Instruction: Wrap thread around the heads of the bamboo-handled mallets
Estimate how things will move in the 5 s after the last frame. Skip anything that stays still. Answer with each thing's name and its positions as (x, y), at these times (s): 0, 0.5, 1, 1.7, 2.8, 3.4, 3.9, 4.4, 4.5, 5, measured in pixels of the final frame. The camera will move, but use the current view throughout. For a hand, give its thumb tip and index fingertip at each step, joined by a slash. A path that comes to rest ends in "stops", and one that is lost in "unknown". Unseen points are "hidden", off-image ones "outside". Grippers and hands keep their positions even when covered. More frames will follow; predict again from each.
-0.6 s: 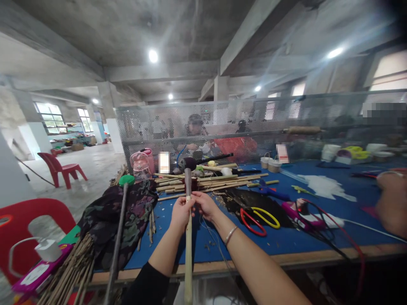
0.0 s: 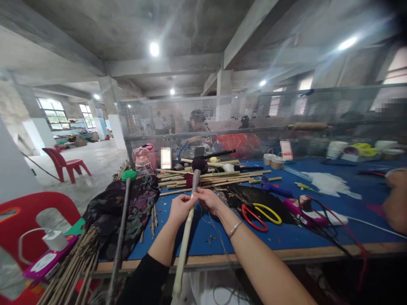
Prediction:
bamboo mallet with dark head: (189, 219) (193, 215) (196, 222) (194, 216) (196, 217) (198, 219) (195, 218) (194, 217) (194, 217) (197, 217)

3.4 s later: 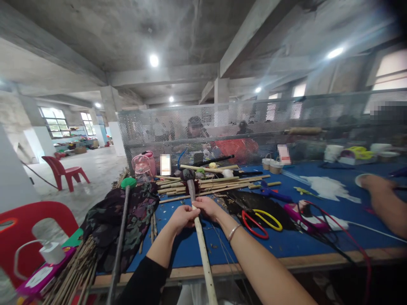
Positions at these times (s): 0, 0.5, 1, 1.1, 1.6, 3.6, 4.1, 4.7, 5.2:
bamboo mallet with dark head: (198, 227) (195, 225) (194, 224) (193, 225) (197, 225) (183, 231) (184, 227) (188, 220) (194, 204)
gray-wrapped mallet with green head: (121, 234) (121, 234) (121, 234) (121, 234) (121, 234) (121, 234) (120, 223) (190, 159) (207, 163)
gray thread: (218, 236) (218, 235) (217, 234) (218, 234) (217, 234) hidden (206, 227) stops
left hand: (200, 209)/(194, 214) (200, 208)/(199, 213) (199, 206)/(199, 211) (200, 207)/(198, 212) (199, 207)/(198, 211) (193, 202)/(194, 213) (189, 201)/(194, 208) (193, 199)/(194, 209) (194, 197)/(194, 210)
right hand: (191, 203)/(196, 206) (194, 201)/(197, 204) (194, 200)/(197, 204) (194, 202)/(197, 205) (194, 200)/(197, 204) (140, 214)/(145, 215) (105, 227)/(108, 230) (208, 174)/(206, 173) (219, 164)/(217, 163)

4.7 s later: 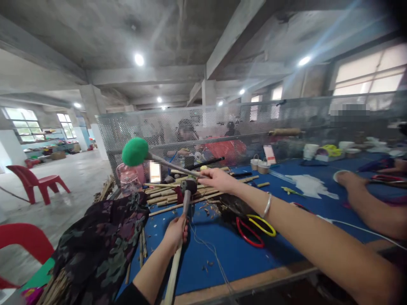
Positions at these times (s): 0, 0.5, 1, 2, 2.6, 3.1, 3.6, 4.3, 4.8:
bamboo mallet with dark head: (181, 236) (187, 216) (187, 217) (179, 241) (180, 239) (185, 234) (192, 234) (196, 235) (194, 237)
gray-wrapped mallet with green head: (181, 169) (199, 167) (203, 171) stops
gray thread: (207, 244) (207, 244) (207, 244) (201, 242) (209, 238) (213, 241) (214, 242) stops
left hand: (186, 210)/(188, 221) (187, 208)/(187, 223) (188, 209)/(188, 223) (181, 205)/(183, 215) (186, 206)/(186, 214) (190, 207)/(190, 211) (198, 216)/(190, 219) (195, 213)/(197, 213) (196, 216)/(196, 219)
right hand: (201, 184)/(199, 182) (211, 168)/(209, 167) (206, 167)/(210, 162) (184, 207)/(186, 208) (188, 208)/(191, 212) (189, 205)/(191, 209) (189, 210)/(193, 213) (194, 207)/(192, 209) (192, 211)/(193, 214)

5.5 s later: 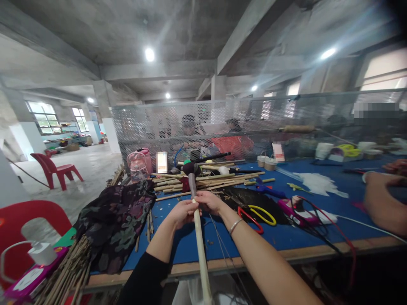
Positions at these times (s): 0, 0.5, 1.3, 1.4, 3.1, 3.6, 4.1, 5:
bamboo mallet with dark head: (198, 222) (195, 220) (198, 222) (198, 222) (199, 225) (194, 230) (193, 218) (190, 226)
gray thread: (216, 230) (217, 232) (216, 232) (216, 232) (217, 235) (216, 244) (215, 233) (215, 237)
left hand: (201, 204)/(198, 207) (199, 201)/(198, 207) (201, 206)/(193, 210) (201, 206)/(193, 210) (198, 202)/(197, 208) (175, 183)/(170, 182) (192, 195)/(189, 203) (199, 204)/(196, 206)
right hand: (194, 199)/(195, 201) (195, 197)/(198, 201) (191, 200)/(195, 203) (192, 200)/(195, 203) (192, 202)/(198, 205) (187, 224)/(193, 225) (188, 193)/(194, 198) (192, 199)/(196, 204)

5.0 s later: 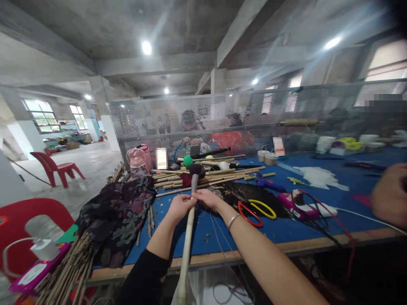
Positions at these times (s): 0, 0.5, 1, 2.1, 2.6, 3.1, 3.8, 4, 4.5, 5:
bamboo mallet with dark head: (191, 220) (174, 213) (172, 216) (174, 216) (174, 215) (175, 218) (179, 219) (181, 217) (183, 217) (185, 216)
gray thread: (216, 230) (211, 236) (204, 244) (218, 186) (235, 189) (206, 221) (209, 228) stops
left hand: (199, 199)/(197, 201) (178, 183)/(179, 191) (178, 184)/(178, 193) (179, 186)/(179, 194) (180, 187)/(180, 196) (183, 188)/(181, 197) (187, 189)/(186, 195) (188, 189)/(187, 195) (184, 189)/(187, 194) (191, 190)/(188, 190)

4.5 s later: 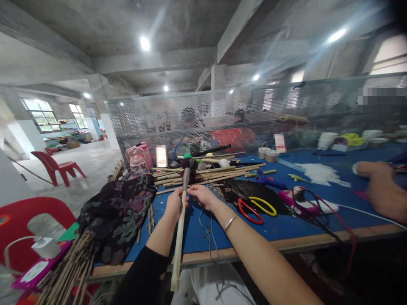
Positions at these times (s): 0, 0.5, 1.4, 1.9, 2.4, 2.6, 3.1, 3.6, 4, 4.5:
bamboo mallet with dark head: (182, 215) (184, 214) (196, 209) (194, 212) (197, 215) stops
left hand: (184, 188)/(187, 193) (190, 188)/(188, 188) (203, 193)/(196, 197) (198, 197)/(192, 200) (200, 198)/(193, 202) (198, 198)/(190, 203) (199, 199)/(191, 204) (199, 200)/(192, 204) (199, 199)/(193, 203) (200, 199)/(195, 204)
right hand: (186, 190)/(190, 193) (189, 189)/(191, 190) (195, 187)/(198, 191) (194, 193)/(197, 194) stops

